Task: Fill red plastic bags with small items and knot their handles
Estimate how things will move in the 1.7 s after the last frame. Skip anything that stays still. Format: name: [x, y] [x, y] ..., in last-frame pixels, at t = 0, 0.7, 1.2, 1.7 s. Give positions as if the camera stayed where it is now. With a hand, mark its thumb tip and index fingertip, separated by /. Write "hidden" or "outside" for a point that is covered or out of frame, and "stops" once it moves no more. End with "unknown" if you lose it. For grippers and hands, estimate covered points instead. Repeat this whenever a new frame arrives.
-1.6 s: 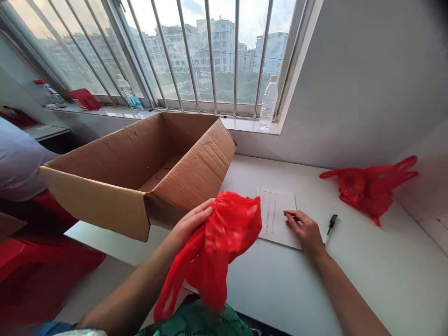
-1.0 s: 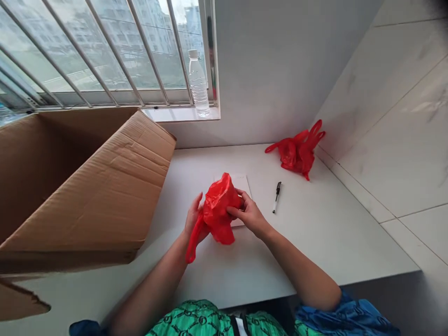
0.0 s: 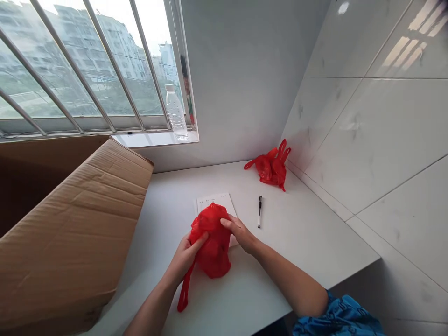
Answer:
left hand: [208, 234]/[211, 236] [208, 232]/[212, 226] [209, 233]/[213, 231] [210, 236]/[213, 239]
right hand: [220, 220]/[212, 220] [222, 221]/[214, 224] [222, 221]/[212, 222] [224, 220]/[219, 231]

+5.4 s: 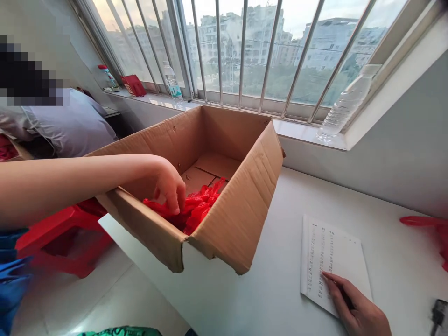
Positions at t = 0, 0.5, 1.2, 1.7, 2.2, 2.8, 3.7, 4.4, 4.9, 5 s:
knotted red plastic bag: outside outside outside [382, 227] [342, 241] [344, 250] [354, 247] [354, 249] [347, 245] [346, 242]
right hand: [330, 289]/[325, 277] [334, 270]/[324, 261] outside outside/[431, 232] [365, 262]/[367, 249] [383, 272]/[362, 249] [388, 267]/[372, 256] [389, 270]/[369, 255] [381, 267]/[364, 251] [381, 266]/[365, 251]

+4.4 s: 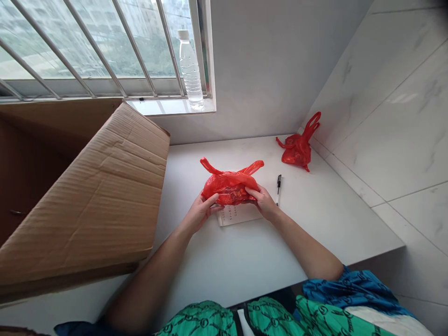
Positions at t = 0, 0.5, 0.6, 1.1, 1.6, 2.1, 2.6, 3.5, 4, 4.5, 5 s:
knotted red plastic bag: [230, 188] [226, 188] [225, 187] [246, 197] [242, 201] [229, 194] [231, 191] [232, 198] [235, 202] stops
left hand: [219, 195]/[222, 187] [219, 195]/[218, 184] [218, 194]/[215, 184] [237, 217]/[241, 212] [223, 197]/[221, 192] [208, 188]/[209, 188] [223, 198]/[206, 179] [217, 194]/[215, 184] [220, 195]/[225, 194] [221, 196]/[220, 186] [222, 195]/[230, 193]
right hand: [245, 188]/[241, 185] [243, 188]/[239, 185] [244, 188]/[240, 184] [257, 176]/[234, 186] [242, 188]/[227, 191] [240, 193]/[230, 188] [240, 190]/[232, 188] [242, 197]/[238, 180] [242, 189]/[236, 188] [250, 187]/[251, 171] [242, 193]/[242, 178]

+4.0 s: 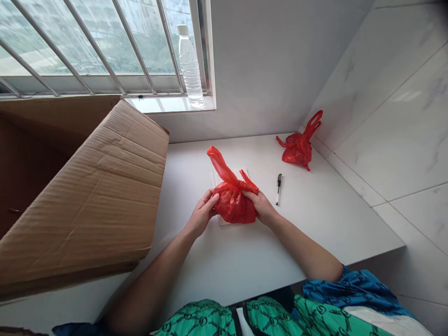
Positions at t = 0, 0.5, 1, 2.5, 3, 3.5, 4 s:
left hand: [220, 195]/[224, 193] [221, 196]/[220, 185] [222, 194]/[229, 192] [240, 195]/[245, 185] [247, 205]/[246, 189] [247, 205]/[247, 191] [235, 190]/[232, 190]
right hand: [242, 189]/[236, 187] [250, 186]/[251, 170] [242, 192]/[241, 177] [255, 192]/[253, 184] [254, 197]/[259, 200] [255, 197]/[259, 200] [259, 201]/[260, 203]

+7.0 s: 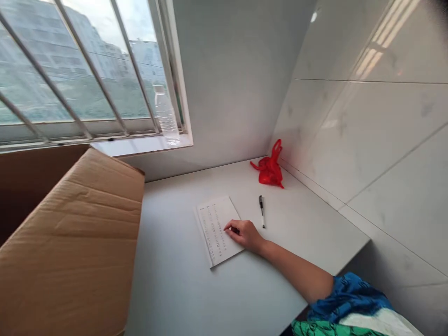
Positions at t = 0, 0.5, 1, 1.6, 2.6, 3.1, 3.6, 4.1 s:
knotted red plastic bag: [270, 172] [268, 170] [252, 178] [217, 233] [222, 221] [218, 226] [218, 223] [220, 226]
right hand: [227, 233]/[224, 234] [266, 175]/[270, 169] [256, 184]/[257, 168] [225, 253]/[222, 237] [241, 212]/[233, 214] [232, 227]/[230, 214] [234, 227]/[230, 215] [230, 231]/[226, 215]

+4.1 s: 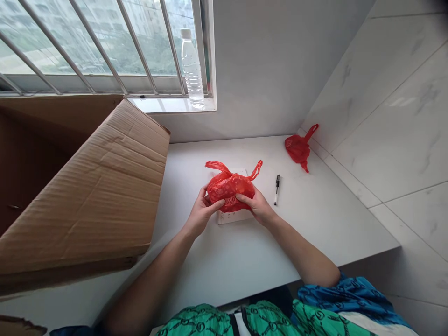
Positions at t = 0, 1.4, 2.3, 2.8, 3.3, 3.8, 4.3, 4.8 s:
left hand: [225, 200]/[216, 183] [223, 201]/[221, 186] [226, 199]/[226, 189] [224, 202]/[220, 184] [223, 204]/[218, 182] [216, 193]/[218, 186] [211, 191]/[215, 188] [213, 195]/[212, 191]

